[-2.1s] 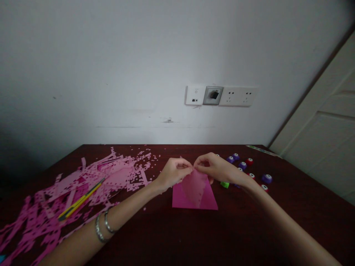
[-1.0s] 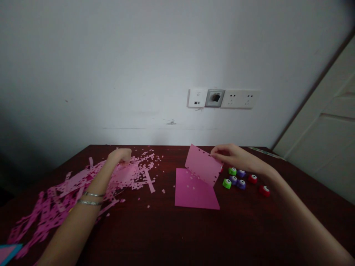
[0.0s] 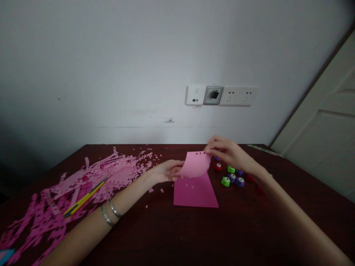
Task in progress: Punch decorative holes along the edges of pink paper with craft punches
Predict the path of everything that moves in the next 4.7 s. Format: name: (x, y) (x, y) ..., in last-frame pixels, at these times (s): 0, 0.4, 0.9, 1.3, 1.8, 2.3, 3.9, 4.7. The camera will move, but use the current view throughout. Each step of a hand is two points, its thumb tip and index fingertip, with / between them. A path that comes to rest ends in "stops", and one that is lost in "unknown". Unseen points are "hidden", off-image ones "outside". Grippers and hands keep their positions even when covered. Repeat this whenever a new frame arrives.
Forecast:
light pink sheet with punched edges: (195, 164) (196, 163) (186, 151) (187, 156) (190, 157) (193, 162) (214, 236) (214, 236)
dark pink paper sheet: (194, 188) (194, 188) (194, 188) (194, 188) (194, 188) (194, 188) (195, 186) (139, 156)
left hand: (185, 163)/(188, 168) (187, 170)/(192, 171) (176, 153)/(173, 142) (178, 156)/(176, 147) (176, 155)/(177, 157) (178, 156)/(179, 159) (179, 172)/(178, 171) (116, 144)/(116, 143)
right hand: (208, 151)/(205, 156) (209, 149)/(202, 151) (207, 141)/(201, 136) (200, 151)/(200, 153) (202, 152)/(201, 152) (204, 156)/(205, 156) (204, 185)/(206, 187) (152, 151)/(153, 153)

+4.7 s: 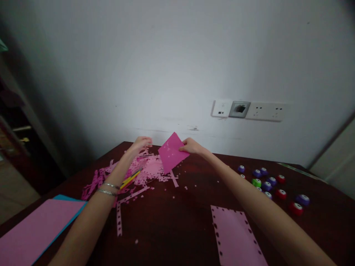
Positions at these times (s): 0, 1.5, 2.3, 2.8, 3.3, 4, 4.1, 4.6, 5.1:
dark pink paper sheet: (173, 152) (211, 159) (209, 168) (214, 186) stops
green craft punch: (228, 168) (228, 168) (228, 168) (228, 168) (228, 168) (229, 167) (229, 167) (220, 155) (202, 153)
green craft punch: (258, 190) (258, 190) (258, 190) (258, 190) (258, 190) (252, 189) (252, 188) (247, 160) (217, 156)
left hand: (153, 142)/(152, 141) (206, 159)/(204, 156) (199, 166)/(202, 163) (204, 182)/(200, 163) (213, 173)/(212, 166) (230, 170)/(226, 165) (232, 171)/(228, 168) (218, 154)/(220, 155) (202, 155)/(201, 155)
right hand: (181, 150)/(181, 153) (218, 168)/(218, 163) (222, 176)/(218, 171) (227, 190)/(223, 179) (255, 181)/(251, 181) (253, 196)/(246, 189) (252, 194)/(245, 188) (251, 166)/(242, 162) (216, 159)/(214, 157)

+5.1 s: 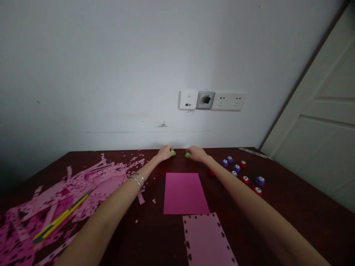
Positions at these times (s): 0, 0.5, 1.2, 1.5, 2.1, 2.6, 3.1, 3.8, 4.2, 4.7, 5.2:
green craft punch: (225, 174) (225, 174) (225, 174) (225, 174) (225, 174) (214, 164) (204, 154) (200, 157) stops
red craft punch: (211, 173) (213, 172) (189, 152) (178, 158) stops
purple craft punch: (211, 160) (211, 159) (204, 150) (195, 153) stops
purple craft punch: (226, 183) (226, 183) (226, 183) (226, 183) (226, 183) (222, 170) (183, 154) (170, 155) (165, 155) stops
purple craft punch: (234, 186) (234, 186) (234, 186) (234, 186) (234, 186) (234, 186) (234, 186) (234, 186) (234, 185) (210, 161) (171, 161)
purple craft punch: (233, 176) (233, 176) (233, 176) (233, 176) (233, 176) (233, 176) (233, 176) (233, 176) (236, 176) (229, 167) (197, 163)
left hand: (174, 154)/(173, 154) (218, 178)/(212, 165) (188, 154)/(191, 150) (178, 161)/(181, 158) (215, 172)/(214, 165) (220, 170)/(224, 170) (183, 155)/(186, 153) (181, 154)/(183, 151) (238, 193)/(233, 182) (207, 163)/(214, 161) (173, 164)/(171, 164)
right hand: (188, 156)/(186, 154) (212, 161)/(210, 160) (208, 153)/(204, 149) (195, 155)/(194, 153) (220, 161)/(215, 159) (224, 171)/(221, 171) (207, 154)/(203, 156) (216, 168)/(216, 165) (238, 179)/(229, 174) (232, 167)/(224, 164) (195, 165)/(198, 165)

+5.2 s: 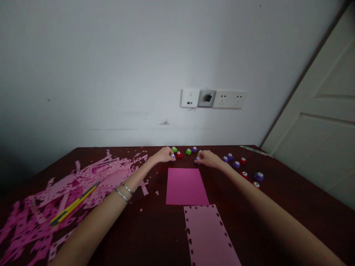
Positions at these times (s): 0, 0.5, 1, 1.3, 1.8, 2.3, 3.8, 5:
purple craft punch: (225, 159) (225, 159) (224, 158) (213, 144) (193, 157) hidden hidden (190, 152)
purple craft punch: (230, 157) (230, 156) (230, 155) (226, 148) (210, 156) (204, 151) stops
purple craft punch: (236, 165) (236, 165) (236, 165) (236, 165) (236, 165) (236, 165) (214, 155) (206, 152)
red craft punch: (244, 175) (244, 175) (244, 175) (244, 175) (244, 175) (244, 175) (196, 158) (199, 154)
red craft punch: (256, 185) (256, 185) (256, 185) (256, 185) (256, 185) (256, 185) (256, 185) (247, 170)
left hand: (175, 160)/(173, 160) (184, 152)/(183, 152) (228, 162)/(222, 159) (211, 144)/(215, 150) (195, 161)/(189, 163) (195, 153)/(194, 151) (200, 162)/(196, 162) (250, 173)/(252, 173)
right hand: (196, 161)/(199, 161) (222, 151)/(219, 151) (231, 158)/(225, 155) (228, 147)/(223, 145) (207, 156)/(208, 153) (219, 152)/(216, 150) (212, 157)/(211, 154) (238, 158)/(234, 155)

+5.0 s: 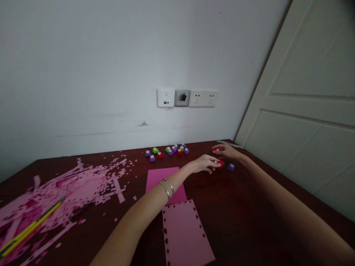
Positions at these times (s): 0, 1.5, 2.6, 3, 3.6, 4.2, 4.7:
yellow utility knife: (32, 226) (32, 226) (32, 226) (32, 226) (10, 228) outside (138, 177)
red craft punch: (220, 164) (169, 151) (168, 154) stops
red craft punch: (215, 151) (185, 153) stops
large purple craft punch: (231, 167) hidden hidden hidden (186, 160) stops
left hand: (222, 166)/(224, 166) (165, 153)/(170, 151) (145, 215)/(149, 213) (58, 207)/(53, 210) (30, 216)/(11, 219) outside (135, 178)/(144, 165)
right hand: (214, 153)/(211, 151) (227, 167)/(226, 164) (186, 158)/(188, 156) unknown

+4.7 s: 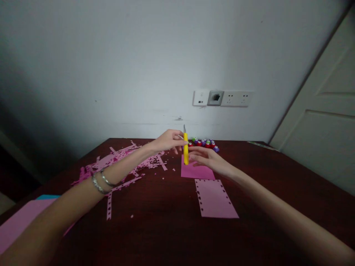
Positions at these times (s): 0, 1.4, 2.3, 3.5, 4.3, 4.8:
light pink sheet with punched edges: (215, 198) (211, 200) (206, 206) (202, 201) (207, 203) (207, 202)
yellow utility knife: (186, 147) (214, 165) (225, 181) (224, 182) (219, 185) hidden
left hand: (187, 144)/(189, 141) (201, 217)/(208, 209) (200, 233)/(208, 213) (204, 213)/(206, 194) (211, 209)/(211, 188) (209, 210)/(211, 187)
right hand: (192, 156)/(186, 151) (214, 170)/(218, 175) (225, 186)/(224, 185) (226, 185)/(218, 180) (225, 192)/(216, 187) unknown

